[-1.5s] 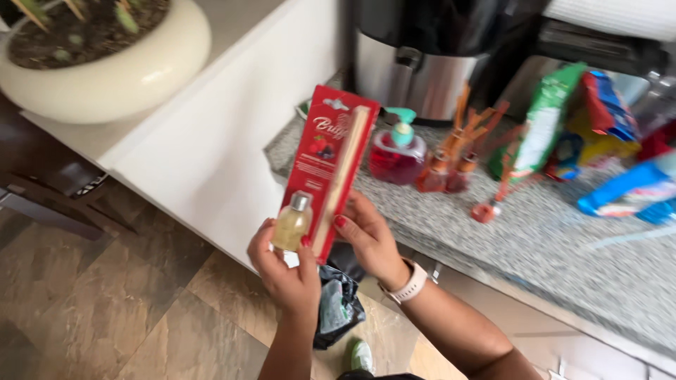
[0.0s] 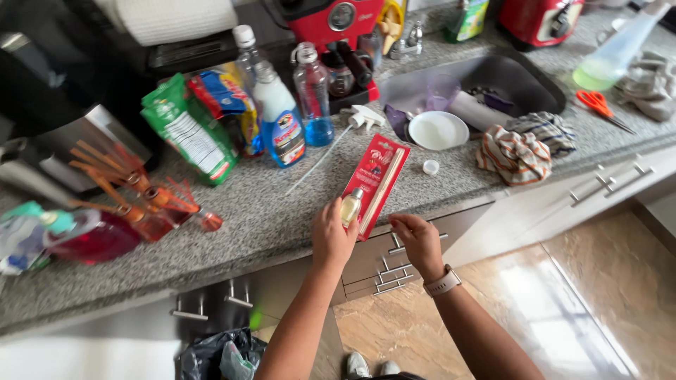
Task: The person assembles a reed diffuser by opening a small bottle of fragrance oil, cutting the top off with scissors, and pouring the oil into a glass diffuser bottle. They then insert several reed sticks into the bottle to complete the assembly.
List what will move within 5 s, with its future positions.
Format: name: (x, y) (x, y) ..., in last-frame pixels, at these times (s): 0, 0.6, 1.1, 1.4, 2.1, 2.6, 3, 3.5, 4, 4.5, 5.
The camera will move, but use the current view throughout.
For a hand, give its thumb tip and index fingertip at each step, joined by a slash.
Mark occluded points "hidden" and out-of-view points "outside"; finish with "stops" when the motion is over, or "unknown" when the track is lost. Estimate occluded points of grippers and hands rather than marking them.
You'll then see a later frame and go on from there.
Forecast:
red cardboard diffuser package: (374, 184) (394, 159) (378, 156) (386, 150) (391, 155) (377, 169) (370, 168) stops
small bottle of yellow fragrance oil: (351, 207) (361, 192) (354, 190) (358, 185) (346, 189) (317, 199) (337, 208) (335, 208) (333, 207) (329, 196) (319, 213)
clear plastic blister with torn backing: hidden hidden hidden hidden (342, 183) (316, 195) (334, 201) (335, 200) (336, 207) (330, 196) (318, 211)
small silver bottle cap: (357, 194) (365, 181) (355, 180) (358, 180) hidden hidden hidden hidden (327, 195) (325, 182) hidden
left hand: (355, 220)/(339, 198) (369, 197)/(351, 181) (369, 188)/(356, 183) (373, 184)/(358, 178) (343, 176)/(334, 174) (307, 189)/(292, 179) (330, 198)/(318, 187) (331, 197)/(327, 194) (318, 195)/(319, 195) (320, 201)/(315, 216) (303, 204)/(309, 217)
right hand: (393, 221)/(389, 218) (375, 183)/(381, 169) (387, 169)/(377, 171) (382, 172)/(380, 169) (384, 167)/(388, 164) (365, 177)/(386, 152) (346, 193)/(350, 170) (341, 182)/(339, 193) (339, 179)/(340, 181) (323, 190)/(325, 194) (323, 220)/(320, 212)

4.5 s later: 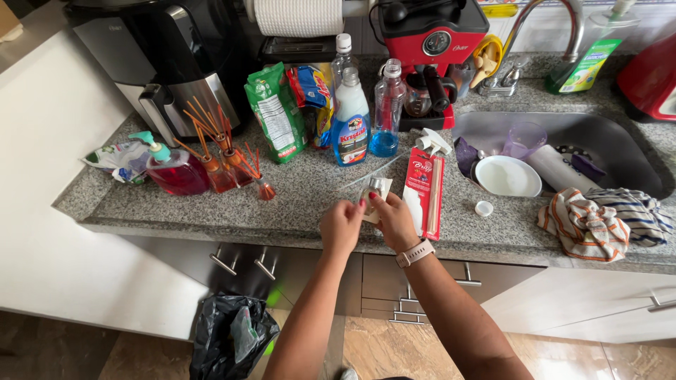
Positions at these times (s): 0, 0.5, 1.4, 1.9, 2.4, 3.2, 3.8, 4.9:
small bottle of yellow fragrance oil: (375, 198) (361, 211) (366, 206) (372, 204) (368, 202) (364, 198) hidden (355, 198)
clear plastic blister with torn backing: (376, 199) (361, 209) (367, 208) (371, 209) (369, 206) (365, 206) (362, 206) (305, 200)
small silver bottle cap: (376, 185) hidden hidden hidden hidden hidden hidden (357, 189)
left hand: (365, 200)/(357, 213) (350, 198)/(351, 212) (369, 204)/(361, 194) (369, 212)/(362, 196) (366, 211)/(360, 194) (359, 208)/(357, 199) (356, 209)/(362, 204) (291, 191)/(288, 185)
right hand: (371, 191)/(372, 196) (362, 218)/(362, 210) (363, 212)/(372, 204) (369, 214)/(379, 206) (364, 214)/(375, 201) (368, 209)/(373, 202) (363, 195)/(366, 188) (346, 211)/(366, 185)

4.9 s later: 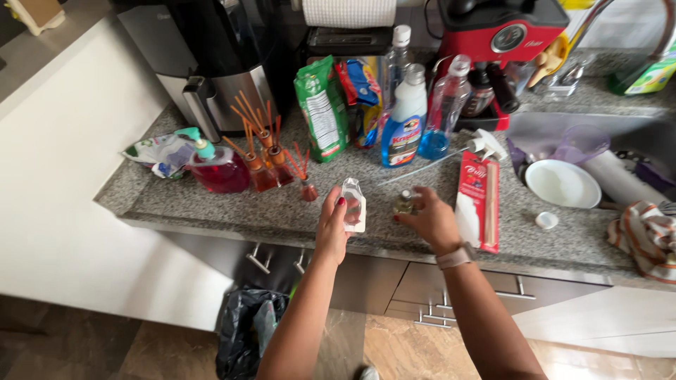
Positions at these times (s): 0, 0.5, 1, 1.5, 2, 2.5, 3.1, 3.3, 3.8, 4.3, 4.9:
clear plastic blister with torn backing: (353, 206) (308, 284) (274, 335) hidden hidden hidden hidden hidden hidden hidden hidden
small round diffuser with red reeds: (308, 191) (308, 191) (308, 191) (308, 191) (308, 191) (306, 187) (320, 173) (314, 172) stops
dark red glass diffuser bottle: (282, 172) (282, 172) (282, 172) (282, 172) (282, 172) (282, 172) (282, 172) (282, 172) (284, 165) (273, 200) (310, 212)
round wooden diffuser cap: (276, 155) (276, 155) (276, 155) (276, 155) (276, 155) (276, 155) (276, 155) (276, 155) (279, 153) (277, 177) (316, 198)
bunch of dark red reed sticks: (272, 127) (272, 127) (272, 127) (272, 127) (272, 127) (272, 127) (272, 127) (272, 127) (279, 124) (279, 140) (318, 167)
left hand: (341, 197)/(334, 188) (303, 288)/(300, 275) (265, 345)/(264, 342) (221, 308)/(218, 303) (240, 249)/(240, 246) (276, 223)/(274, 215) (291, 217)/(289, 210) (283, 216)/(283, 211) (276, 213)/(275, 209) (279, 216)/(267, 188) (322, 220)/(313, 194)
right hand: (394, 218)/(415, 191) (313, 308)/(315, 276) (278, 338)/(280, 324) (227, 300)/(233, 294) (268, 244)/(269, 245) (301, 191)/(312, 172) (318, 177)/(335, 154) (307, 173)/(312, 173) (273, 174)/(287, 153) (278, 202)/(278, 181) (316, 216)/(315, 194)

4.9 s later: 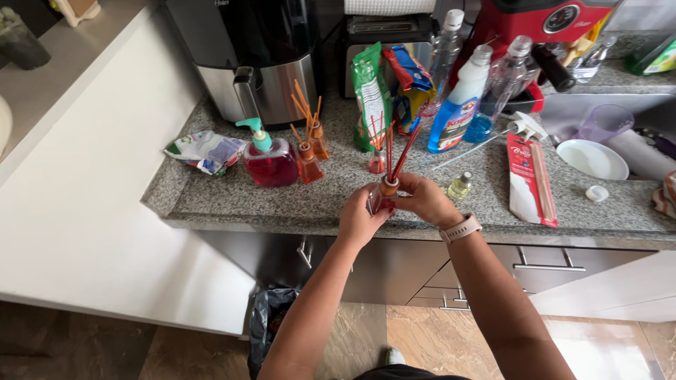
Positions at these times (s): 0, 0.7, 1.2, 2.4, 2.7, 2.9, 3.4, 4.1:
dark red glass diffuser bottle: (381, 201) (395, 200) (394, 200) (387, 201) stops
round wooden diffuser cap: (389, 186) (399, 187) (408, 168) (442, 135) (461, 137) (421, 180) hidden hidden
bunch of dark red reed sticks: (398, 153) (402, 158) (417, 151) (409, 162) (392, 150) (379, 145) (395, 144) (415, 146)
left hand: (390, 209)/(376, 183) (402, 200)/(398, 187) (403, 207)/(390, 183) (397, 182)/(395, 177) (395, 173)/(390, 169) (387, 163)/(384, 159) (393, 169)/(385, 156) (385, 204)/(375, 183)
right hand: (387, 204)/(383, 182) (380, 198)/(403, 179) (399, 176)/(404, 155) (435, 140)/(455, 115) (450, 134)/(459, 119) (413, 187)/(418, 168) (388, 174)/(388, 168) (401, 166)/(402, 172)

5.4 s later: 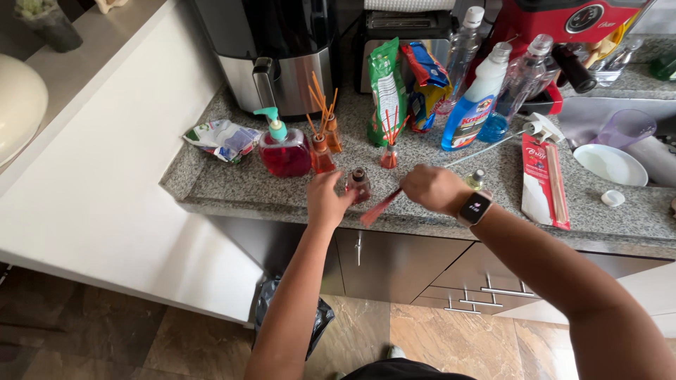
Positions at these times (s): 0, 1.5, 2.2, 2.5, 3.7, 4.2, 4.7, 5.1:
small silver bottle cap: (478, 174) hidden hidden hidden (499, 177) hidden hidden hidden
left hand: (353, 191)/(341, 173) (483, 194)/(476, 186) (485, 196)/(477, 180) (484, 197)/(474, 180) stops
right hand: (405, 186)/(410, 191) (467, 184)/(480, 182) (480, 186)/(474, 179) (471, 187)/(476, 177) (496, 179)/(487, 173) (484, 184)/(481, 179) stops

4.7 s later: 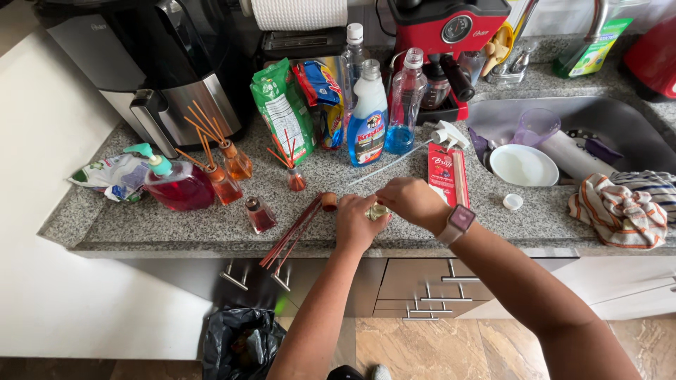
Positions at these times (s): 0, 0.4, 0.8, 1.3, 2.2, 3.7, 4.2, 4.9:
orange-handled scissors: hidden hidden hidden hidden outside outside (531, 146) (431, 178)
left hand: (389, 217)/(375, 197) (389, 216)/(375, 195) (383, 213)/(373, 199) (385, 214)/(372, 193) (393, 210)/(363, 179) (646, 178)/(637, 168) (463, 197)/(459, 194) (396, 211)/(387, 199)
right hand: (379, 200)/(381, 201) (379, 200)/(381, 197) (383, 202)/(383, 204) (387, 184)/(385, 185) (433, 209)/(436, 206) (660, 156)/(658, 162) (465, 181)/(466, 187) (398, 186)/(394, 193)

